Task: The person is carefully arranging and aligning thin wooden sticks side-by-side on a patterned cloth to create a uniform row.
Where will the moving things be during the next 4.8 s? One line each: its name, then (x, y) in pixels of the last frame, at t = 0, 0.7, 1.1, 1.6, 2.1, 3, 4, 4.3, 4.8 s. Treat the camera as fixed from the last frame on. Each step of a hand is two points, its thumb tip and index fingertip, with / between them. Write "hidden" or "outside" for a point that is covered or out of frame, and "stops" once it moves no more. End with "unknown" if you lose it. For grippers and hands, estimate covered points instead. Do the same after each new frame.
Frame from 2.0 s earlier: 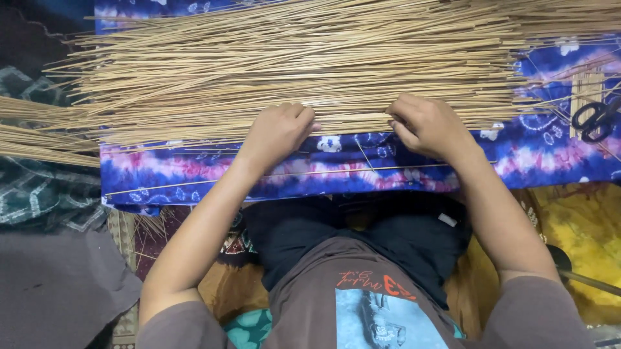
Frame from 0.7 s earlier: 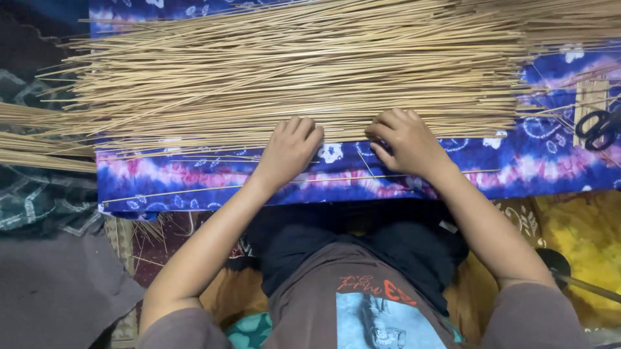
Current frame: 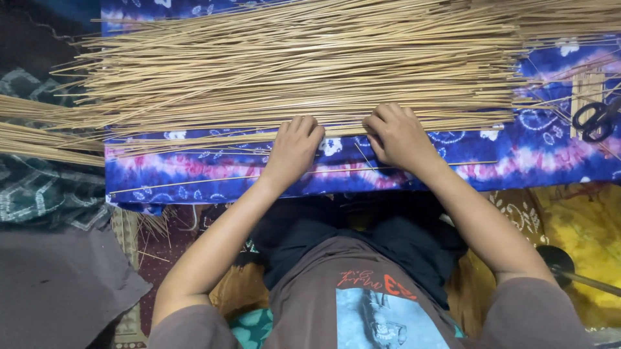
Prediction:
large pile of thin wooden sticks: (303, 70) (304, 69) (301, 68) (304, 70) (303, 74) (303, 76) (297, 60) stops
left hand: (320, 135)/(319, 134) (320, 136)/(322, 133) (319, 136)/(322, 133) (316, 135)/(321, 131) (330, 136)/(329, 130) (292, 103)/(297, 101) (304, 84)/(283, 82) (287, 55)/(274, 44) (281, 60)/(273, 45)
right hand: (369, 139)/(369, 127) (370, 142)/(371, 131) (369, 144)/(369, 132) (365, 144)/(367, 133) (362, 138)/(365, 127) (366, 137)/(369, 125) (399, 73)/(395, 68) (386, 52)/(383, 40) (384, 56)/(377, 39)

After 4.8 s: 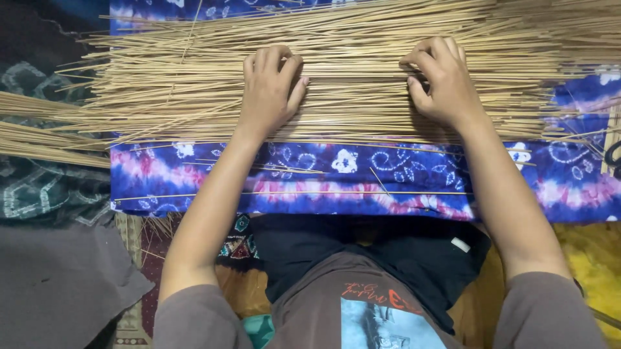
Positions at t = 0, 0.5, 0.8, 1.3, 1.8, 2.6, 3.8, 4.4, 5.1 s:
large pile of thin wooden sticks: (320, 76) (328, 79) (327, 82) (329, 85) (326, 86) (323, 81) (330, 73) (328, 72) (328, 66)
left hand: (306, 77)/(299, 62) (330, 136)/(332, 131) (328, 136)/(334, 132) (330, 138)/(335, 137) (332, 141)/(335, 139) (342, 141)/(340, 138) (333, 119)/(329, 112) (320, 57)/(313, 54) (330, 89)/(314, 47)
right hand: (413, 78)/(407, 61) (395, 145)/(392, 131) (389, 148)/(384, 131) (387, 148)/(380, 132) (384, 146)/(381, 134) (377, 147)/(382, 139) (415, 120)/(419, 116) (426, 50)/(423, 42) (413, 73)/(422, 32)

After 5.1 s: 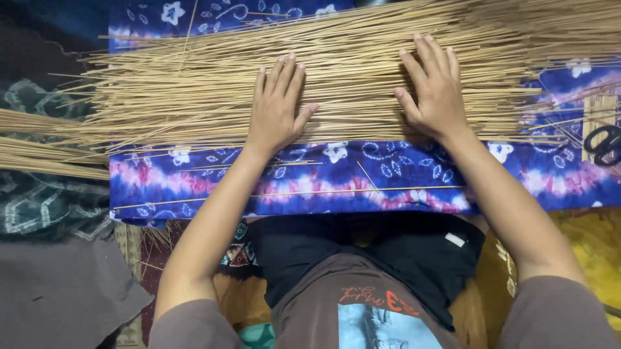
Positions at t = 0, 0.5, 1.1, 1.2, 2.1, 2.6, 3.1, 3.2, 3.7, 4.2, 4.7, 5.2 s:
large pile of thin wooden sticks: (312, 82) (315, 81) (312, 83) (313, 83) (322, 101) stops
few short wooden sticks: (267, 165) (267, 165) (267, 165) (267, 165) (267, 165) (271, 191) (276, 199) (277, 199) (279, 192) (362, 191) (391, 132) (532, 179)
small wooden stick offcut: (369, 177) (369, 177) (369, 177) (369, 177) (369, 177) (371, 181) (368, 176) (369, 177) (374, 166) (386, 159) (394, 133) (493, 166)
left hand: (319, 103)/(302, 65) (326, 115)/(316, 73) (326, 115)/(316, 72) (325, 114)/(315, 72) (340, 187)/(334, 187) (295, 178)/(296, 175) (300, 177)/(299, 172) (300, 177)/(298, 174) (298, 170)/(293, 164) (357, 110)/(379, 114) (377, 70)/(400, 70) (464, 104)/(472, 99)
right hand: (394, 86)/(401, 50) (381, 109)/(384, 70) (381, 107)/(383, 68) (385, 109)/(384, 69) (375, 196)/(386, 189) (375, 188)/(383, 183) (373, 185)/(380, 181) (374, 185)/(381, 182) (378, 175)/(382, 171) (390, 157)/(391, 159) (393, 144)/(395, 141) (497, 167)/(484, 162)

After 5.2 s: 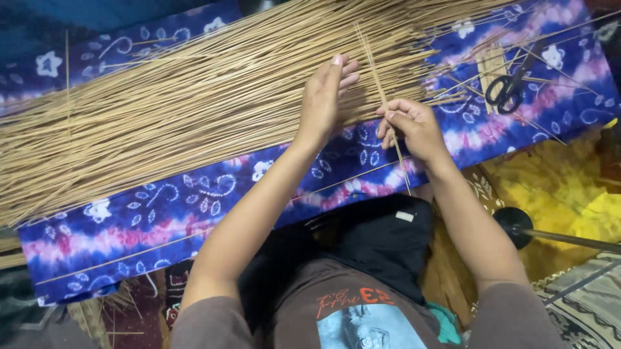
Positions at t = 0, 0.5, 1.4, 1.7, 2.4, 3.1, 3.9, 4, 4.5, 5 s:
few short wooden sticks: (384, 107) (508, 84) (562, 123) stops
small wooden stick offcut: (387, 114) (507, 74) hidden hidden hidden hidden hidden hidden hidden hidden
left hand: (335, 62)/(348, 58) (380, 88)/(388, 90) (306, 135)/(308, 128) (289, 135)/(285, 119) (285, 136)/(285, 125) (333, 124)/(336, 107) (457, 66)/(458, 59) (461, 65)/(460, 55) (334, 105)/(328, 88) (339, 109)/(332, 85)
right hand: (390, 115)/(379, 113) (507, 89)/(499, 81) (479, 74)/(472, 60) (454, 66)/(451, 62) (464, 68)/(460, 64) (485, 69)/(485, 55) (522, 55)/(519, 40) (512, 46)/(510, 44) (477, 54)/(472, 54) (442, 75)/(443, 72)

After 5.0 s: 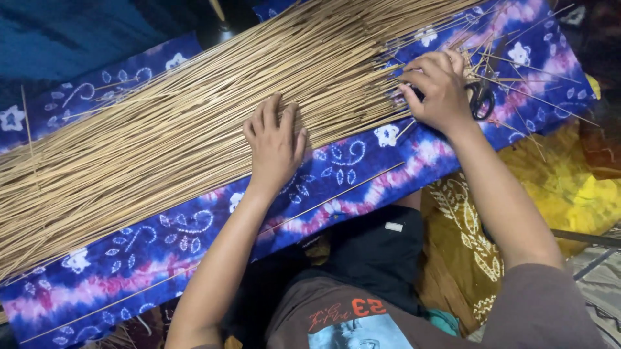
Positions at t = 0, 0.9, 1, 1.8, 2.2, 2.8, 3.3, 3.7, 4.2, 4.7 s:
large pile of thin wooden sticks: (189, 130) (189, 130) (189, 130) (189, 130) (189, 130) (189, 130) (190, 134) (179, 138) (172, 144) (172, 144)
long thin wooden stick: (218, 254) (218, 254) (218, 254) (218, 254) (218, 254) (218, 254) (218, 254) (218, 254) (220, 263) (216, 236)
left hand: (304, 128)/(294, 105) (300, 135)/(292, 112) (295, 136)/(289, 116) (272, 149)/(265, 150) (264, 153)/(259, 152) (262, 151)/(226, 123) (222, 144)/(173, 122) (223, 154)/(172, 123) (278, 232)/(274, 221) (245, 224)/(244, 218)
right hand: (401, 82)/(401, 80) (428, 101)/(418, 94) (424, 129)/(417, 121) (426, 119)/(429, 113) (418, 121)/(415, 108) (384, 99)/(383, 87) (405, 31)/(407, 17) (381, 77)/(381, 54) (334, 202)/(331, 196) (329, 190)/(337, 185)

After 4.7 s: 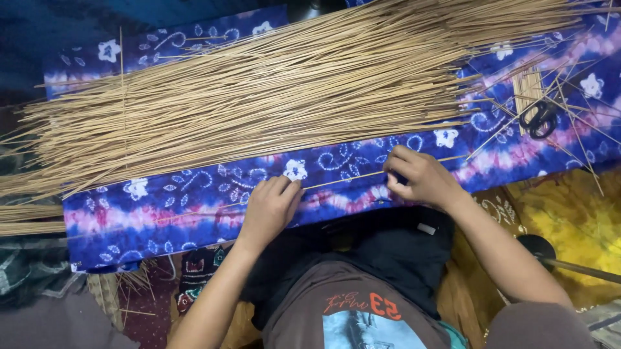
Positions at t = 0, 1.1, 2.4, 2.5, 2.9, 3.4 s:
thin wooden stick: hidden (312, 137) (343, 106) (329, 101) (314, 94) (320, 101)
left hand: (300, 190)/(301, 184) (295, 133)/(295, 133) (313, 138)/(273, 105) (280, 105)/(278, 85) (289, 97)/(303, 92) (299, 105)/(308, 99)
right hand: (386, 176)/(394, 172) (342, 129)/(346, 125) (441, 80)/(421, 89) (390, 83)/(372, 89) (345, 84)/(327, 85) (343, 93)/(330, 96)

